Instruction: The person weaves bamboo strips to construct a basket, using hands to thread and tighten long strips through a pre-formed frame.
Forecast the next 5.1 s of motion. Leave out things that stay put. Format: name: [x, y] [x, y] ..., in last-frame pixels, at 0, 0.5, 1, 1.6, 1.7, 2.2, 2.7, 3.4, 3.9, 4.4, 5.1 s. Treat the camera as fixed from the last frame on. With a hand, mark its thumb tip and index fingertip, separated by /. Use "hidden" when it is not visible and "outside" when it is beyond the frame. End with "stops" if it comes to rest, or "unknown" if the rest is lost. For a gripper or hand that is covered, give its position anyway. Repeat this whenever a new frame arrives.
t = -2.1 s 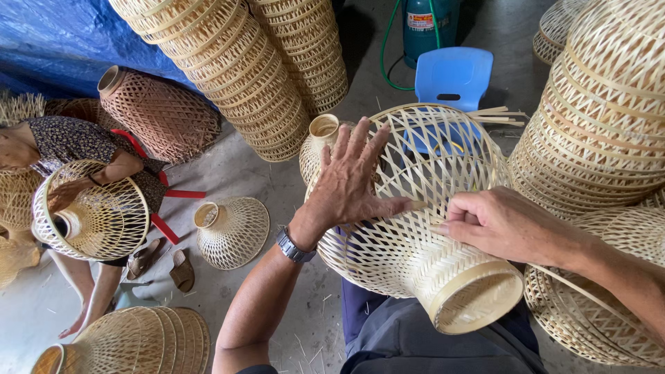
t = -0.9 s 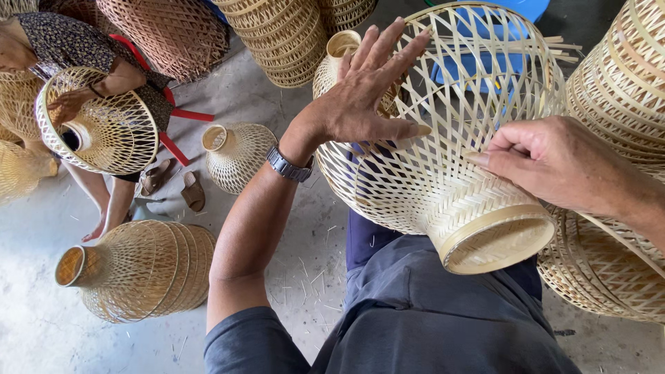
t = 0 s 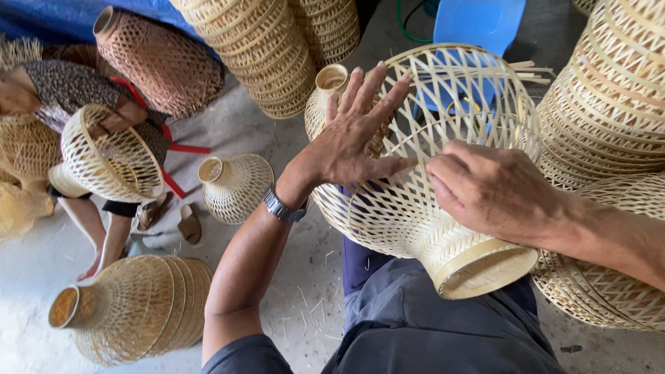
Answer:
long thin bamboo strip: hidden hidden hidden [557, 252] [551, 256] [557, 261] [559, 257] [563, 263] [555, 263] [547, 264] [551, 271]
left hand: [406, 174]/[405, 81] [408, 177]/[406, 81] [412, 178]/[402, 83] [415, 177]/[399, 83] [417, 179]/[399, 82] [420, 169]/[401, 83] [401, 165]/[403, 86] [410, 177]/[407, 84] [420, 169]/[407, 81] [408, 152]/[411, 85] [424, 168]/[405, 79]
right hand: [436, 181]/[438, 174] [440, 183]/[434, 162] [441, 192]/[449, 178] [452, 206]/[469, 208] [449, 203]/[465, 207] [450, 198]/[456, 199] [466, 199]/[474, 203] [465, 194]/[476, 202] [454, 189]/[473, 200] [458, 199]/[476, 204] [461, 197]/[474, 198]

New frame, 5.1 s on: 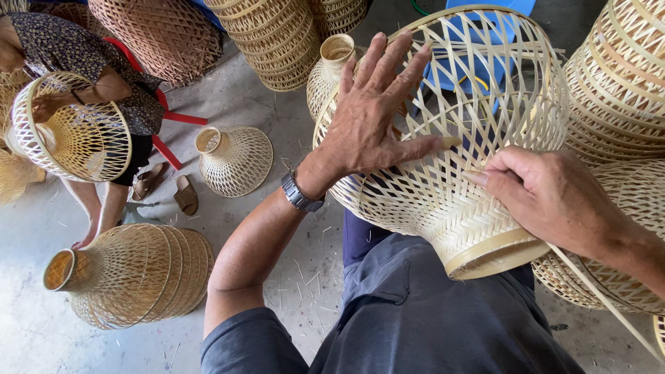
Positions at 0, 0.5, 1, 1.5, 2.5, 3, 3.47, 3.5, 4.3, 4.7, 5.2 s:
long thin bamboo strip: [569, 264] [556, 259] [559, 257] [563, 257] hidden hidden hidden hidden hidden hidden hidden
left hand: [440, 152]/[426, 54] [433, 142]/[422, 57] [408, 144]/[422, 57] [403, 146]/[423, 57] [402, 146]/[421, 57] [398, 153]/[422, 65] [404, 150]/[422, 62] [405, 150]/[422, 61] [403, 156]/[425, 64] [419, 143]/[427, 79] [405, 148]/[419, 71]
right hand: [477, 184]/[491, 186] [478, 188]/[491, 191] [483, 188]/[491, 191] [479, 188]/[492, 192] [461, 195]/[459, 160] [439, 203]/[436, 145] [429, 194]/[438, 134] [429, 193]/[437, 134] [445, 174]/[430, 144] [441, 170]/[434, 147] [479, 195]/[497, 180]

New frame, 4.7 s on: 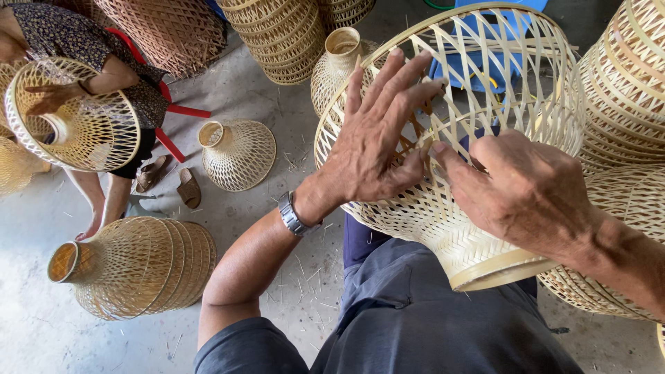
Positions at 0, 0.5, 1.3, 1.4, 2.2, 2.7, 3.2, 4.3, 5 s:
long thin bamboo strip: hidden hidden [619, 264] [609, 266] [601, 272] [602, 271] [590, 265] hidden hidden
left hand: [426, 146]/[437, 80] [412, 151]/[429, 71] [413, 153]/[430, 76] [412, 154]/[430, 77] [413, 153]/[428, 78] [412, 154]/[428, 79] [411, 156]/[427, 82] [445, 156]/[437, 129] [439, 159]/[436, 140]
right hand: [448, 175]/[442, 151] [487, 201]/[506, 186] [496, 197]/[502, 194] [494, 198]/[499, 198] [486, 192]/[493, 186] [484, 188]/[491, 185] [489, 198]/[496, 190] [475, 182]/[479, 162] [468, 172]/[478, 164]

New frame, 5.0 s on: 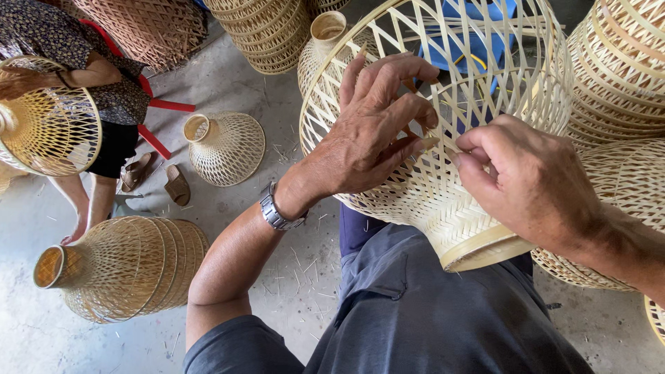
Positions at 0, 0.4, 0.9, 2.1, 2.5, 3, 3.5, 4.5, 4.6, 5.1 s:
long thin bamboo strip: hidden hidden hidden [628, 239] [630, 244] [611, 248] [570, 238] [553, 251] [555, 245] [563, 242]
left hand: [430, 145]/[426, 125] [437, 136]/[423, 125] [435, 135]/[421, 124] [438, 136]/[424, 124] [430, 118]/[426, 114] [425, 127]/[430, 66] [426, 133]/[432, 68] [418, 138]/[431, 63] [412, 143]/[428, 65] [405, 144]/[430, 67]
right hand: [461, 157]/[470, 149] [459, 159]/[468, 156] [481, 176]/[489, 164] [503, 189]/[511, 190] [518, 186]/[512, 182] [489, 174]/[490, 169] [470, 167]/[483, 169] [471, 160]/[479, 159] [472, 161]/[480, 156] [467, 161]/[480, 161]

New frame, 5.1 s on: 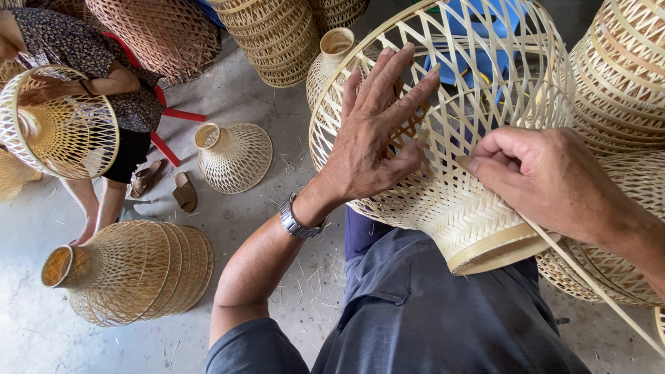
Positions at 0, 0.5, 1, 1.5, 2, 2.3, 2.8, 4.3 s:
long thin bamboo strip: [559, 250] [566, 245] [568, 237] [566, 235] [558, 238] [558, 242] hidden [572, 267]
left hand: [408, 152]/[434, 80] [413, 142]/[409, 57] [413, 137]/[416, 68] [416, 137]/[416, 68] [408, 138]/[417, 74] [412, 135]/[418, 71] [418, 140]/[422, 71] [410, 140]/[427, 75]
right hand: [468, 170]/[480, 171] [466, 169]/[479, 168] [470, 163]/[479, 161] [468, 162]/[479, 163] [462, 162]/[476, 164] [465, 160]/[479, 161] [463, 163]/[439, 123] [464, 150]/[453, 133]

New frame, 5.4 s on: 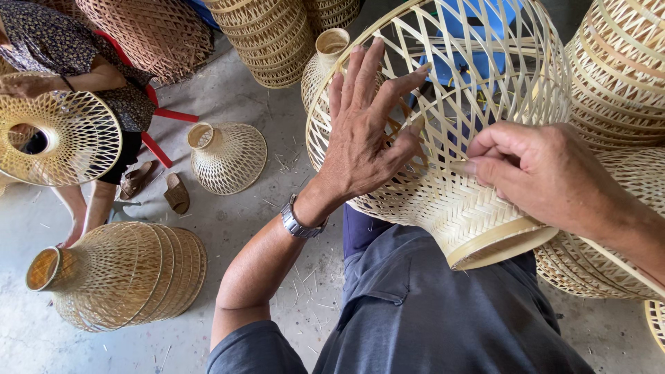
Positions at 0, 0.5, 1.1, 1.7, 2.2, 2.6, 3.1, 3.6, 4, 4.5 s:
woven bamboo basket: [445, 127] [443, 126] [444, 127] [450, 130] [450, 133] [453, 135] [457, 137] [456, 115] [456, 145] [464, 154]
long thin bamboo strip: [603, 250] [590, 267] [620, 287] [566, 259] [567, 260] [563, 261] [570, 270] [525, 254] [509, 280] [514, 287]
left hand: [412, 131]/[421, 76] [409, 128]/[424, 77] [410, 132]/[408, 66] [412, 118]/[396, 63] [404, 116]/[399, 65] [396, 97]/[362, 33] [407, 101]/[365, 23] [412, 79]/outside [420, 50]/outside [436, 97]/[431, 18]
right hand: [470, 166]/[474, 160] [451, 146]/[453, 134] [482, 162]/[495, 157] [475, 168]/[485, 172] [475, 168]/[484, 173] [473, 179]/[489, 179] [476, 171]/[486, 172] [471, 177]/[473, 181] [473, 220]/[469, 220] [478, 209]/[478, 208]

